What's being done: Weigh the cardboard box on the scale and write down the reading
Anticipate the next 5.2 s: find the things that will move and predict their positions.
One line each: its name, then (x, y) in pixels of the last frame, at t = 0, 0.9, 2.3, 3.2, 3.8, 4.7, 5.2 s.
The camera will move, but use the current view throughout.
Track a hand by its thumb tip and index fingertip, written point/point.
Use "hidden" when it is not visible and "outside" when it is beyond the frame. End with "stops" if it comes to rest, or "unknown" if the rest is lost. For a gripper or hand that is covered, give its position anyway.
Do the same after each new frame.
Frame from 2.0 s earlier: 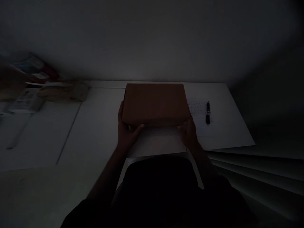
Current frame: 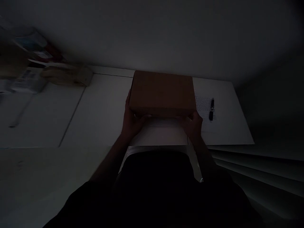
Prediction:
brown cardboard box: (163, 94) (165, 93) (116, 83) (95, 93) (100, 98) (102, 101) (97, 103)
right hand: (177, 115)/(184, 110) (176, 115)/(185, 105) (137, 107)/(142, 80) (118, 111)/(117, 84) (119, 114)/(116, 89) (121, 115)/(115, 89) (127, 112)/(122, 89)

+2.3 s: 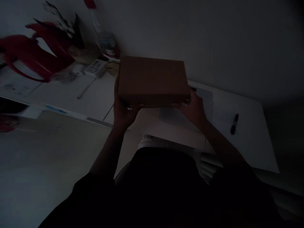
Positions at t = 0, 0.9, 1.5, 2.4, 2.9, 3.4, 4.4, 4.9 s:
brown cardboard box: (153, 82) (134, 86) (135, 91) (135, 94) (131, 95) stops
black pen: (235, 124) (235, 124) (235, 124) (235, 124) (235, 124) (235, 124) (231, 122) (241, 121)
left hand: (148, 108)/(122, 76) (126, 108)/(95, 86) (125, 112)/(98, 90) (127, 114)/(100, 93) (126, 115)/(89, 93) (182, 130)/(193, 132) (221, 158)/(230, 154) (218, 158)/(227, 152)
right hand: (171, 104)/(181, 82) (153, 104)/(158, 82) (153, 106)/(155, 86) (153, 107)/(156, 85) (159, 106)/(161, 87) (186, 114)/(185, 117) (230, 116)/(234, 117) (248, 114)/(244, 112)

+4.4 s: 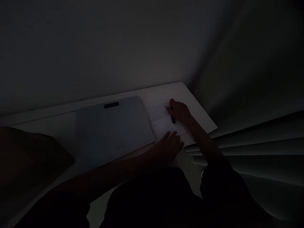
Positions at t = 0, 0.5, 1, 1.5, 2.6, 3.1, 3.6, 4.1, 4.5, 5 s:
black pen: (172, 112) (174, 108) (187, 103) (178, 109) stops
right hand: (167, 108)/(171, 106) (174, 100)/(172, 100) (175, 98)/(173, 103) (161, 114)/(168, 116) (163, 112)/(168, 115) stops

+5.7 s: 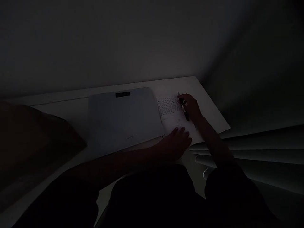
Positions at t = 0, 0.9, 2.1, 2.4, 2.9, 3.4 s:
brown cardboard box: (33, 144) (33, 144) (33, 144) (33, 144) outside outside
black pen: (183, 108) (177, 112) (172, 114) stops
left hand: (186, 149)/(190, 139) (185, 149)/(190, 141) (53, 192)/(57, 182) outside outside outside
right hand: (182, 102)/(177, 97) (179, 105)/(172, 102) (137, 109)/(133, 107) (62, 134)/(59, 114) (8, 143)/(48, 120) (12, 147)/(42, 123)

